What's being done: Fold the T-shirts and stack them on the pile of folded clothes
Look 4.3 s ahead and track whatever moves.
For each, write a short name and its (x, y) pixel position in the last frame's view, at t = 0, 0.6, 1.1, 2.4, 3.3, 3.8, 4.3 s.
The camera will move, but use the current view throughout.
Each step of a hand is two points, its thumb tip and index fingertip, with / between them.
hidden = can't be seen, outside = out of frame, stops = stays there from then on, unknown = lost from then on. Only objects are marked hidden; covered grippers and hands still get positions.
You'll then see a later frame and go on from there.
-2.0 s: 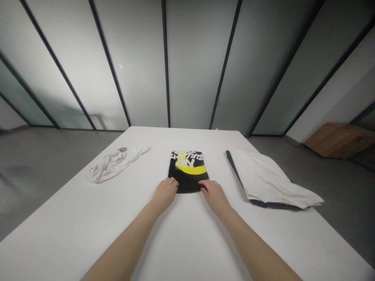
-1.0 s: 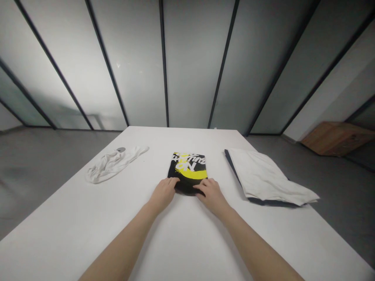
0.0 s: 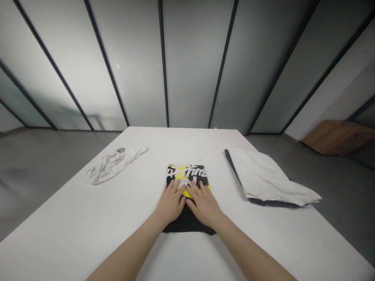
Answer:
black T-shirt with yellow and white print: (187, 194) (187, 194) (188, 194) (191, 219) stops
left hand: (183, 198)/(186, 186) (174, 182)/(173, 173) (167, 177)/(166, 175) (186, 199)/(185, 200) (177, 186)/(174, 174) (183, 188)/(179, 177) (174, 184)/(173, 181)
right hand: (186, 200)/(186, 186) (197, 189)/(197, 177) (195, 192)/(194, 181) (189, 200)/(190, 205) (199, 187)/(199, 176) (194, 189)/(195, 178) (203, 185)/(204, 182)

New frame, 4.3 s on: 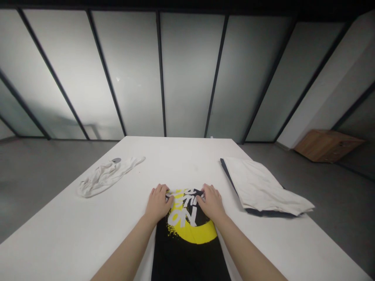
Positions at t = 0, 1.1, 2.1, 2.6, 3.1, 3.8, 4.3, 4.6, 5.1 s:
black T-shirt with yellow and white print: (189, 235) (189, 228) (188, 224) (187, 225) (187, 224) (183, 216) stops
left hand: (170, 196)/(169, 192) (169, 186)/(167, 184) (167, 191)/(169, 182) unknown
right hand: (200, 196)/(200, 192) (200, 191)/(196, 188) (201, 187)/(200, 184) (199, 186)/(201, 193) (199, 188)/(197, 193) (200, 189)/(202, 181) (201, 191)/(200, 185) (186, 211)/(180, 194) (189, 202)/(187, 190)

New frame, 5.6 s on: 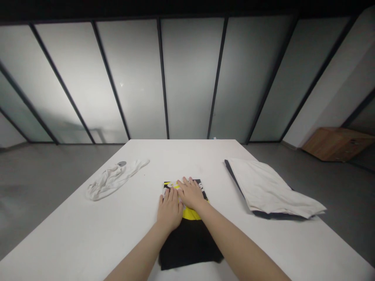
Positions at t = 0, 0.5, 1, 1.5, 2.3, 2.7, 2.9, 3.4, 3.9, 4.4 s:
black T-shirt with yellow and white print: (189, 218) (191, 217) (190, 218) (191, 218) (192, 229) (192, 238) (189, 241) (189, 227) (184, 229) (182, 225)
left hand: (178, 203)/(176, 190) (190, 216)/(189, 200) (200, 223)/(195, 201) (213, 248)/(203, 211) (172, 193)/(169, 189) (159, 213)/(157, 213) (169, 199)/(165, 198) (172, 194)/(174, 194) (168, 190)/(170, 193) (166, 191)/(169, 187)
right hand: (179, 189)/(178, 181) (188, 190)/(185, 183) (200, 220)/(193, 203) (205, 210)/(204, 196) (203, 214)/(203, 193) (204, 228)/(207, 224) (203, 228)/(201, 223) (213, 205)/(213, 203) (207, 207)/(203, 207) (198, 209)/(192, 213)

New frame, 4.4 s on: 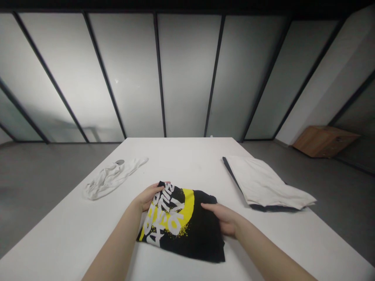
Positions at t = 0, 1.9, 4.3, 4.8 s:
black T-shirt with yellow and white print: (184, 221) hidden (264, 185) (264, 185)
white T-shirt: (110, 178) (110, 178) (197, 211) (186, 193)
left hand: (166, 189)/(169, 184) (165, 182)/(168, 181) (171, 184)/(168, 191) (146, 171)/(145, 171)

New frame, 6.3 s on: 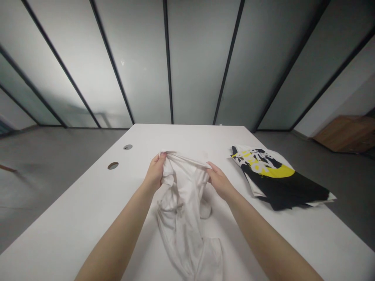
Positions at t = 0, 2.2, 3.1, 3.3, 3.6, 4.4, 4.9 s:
white T-shirt: (186, 207) (190, 196) (188, 164) (188, 165) (190, 166) (190, 166) (187, 159)
left hand: (167, 151)/(170, 155) (146, 154)/(152, 155) (189, 179)/(189, 182) (182, 174)/(180, 173) (183, 178)/(184, 177) (192, 184)/(187, 190) (147, 157)/(146, 159)
right hand: (203, 168)/(199, 169) (234, 164)/(229, 161) (188, 185)/(195, 186) (195, 183)/(198, 179) (199, 179)/(203, 174) (197, 185)/(194, 179) (230, 162)/(232, 160)

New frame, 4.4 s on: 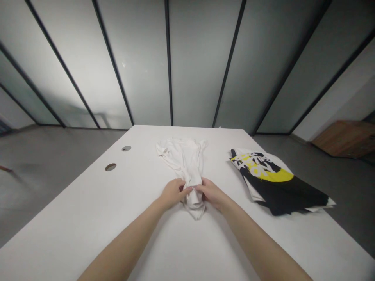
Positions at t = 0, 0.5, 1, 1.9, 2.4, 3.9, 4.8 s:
white T-shirt: (189, 169) (186, 161) (184, 172) (186, 182) (187, 183) (187, 189) (188, 200)
left hand: (191, 187)/(185, 193) (145, 158)/(145, 161) (145, 179)/(145, 175) (157, 178)/(152, 177) (180, 186)/(178, 175) (178, 191)/(177, 181) (172, 179)/(170, 172)
right hand: (196, 188)/(193, 182) (229, 166)/(231, 163) (215, 184)/(219, 183) (223, 179)/(222, 179) (194, 189)/(196, 176) (198, 192)/(198, 180) (205, 181)/(204, 174)

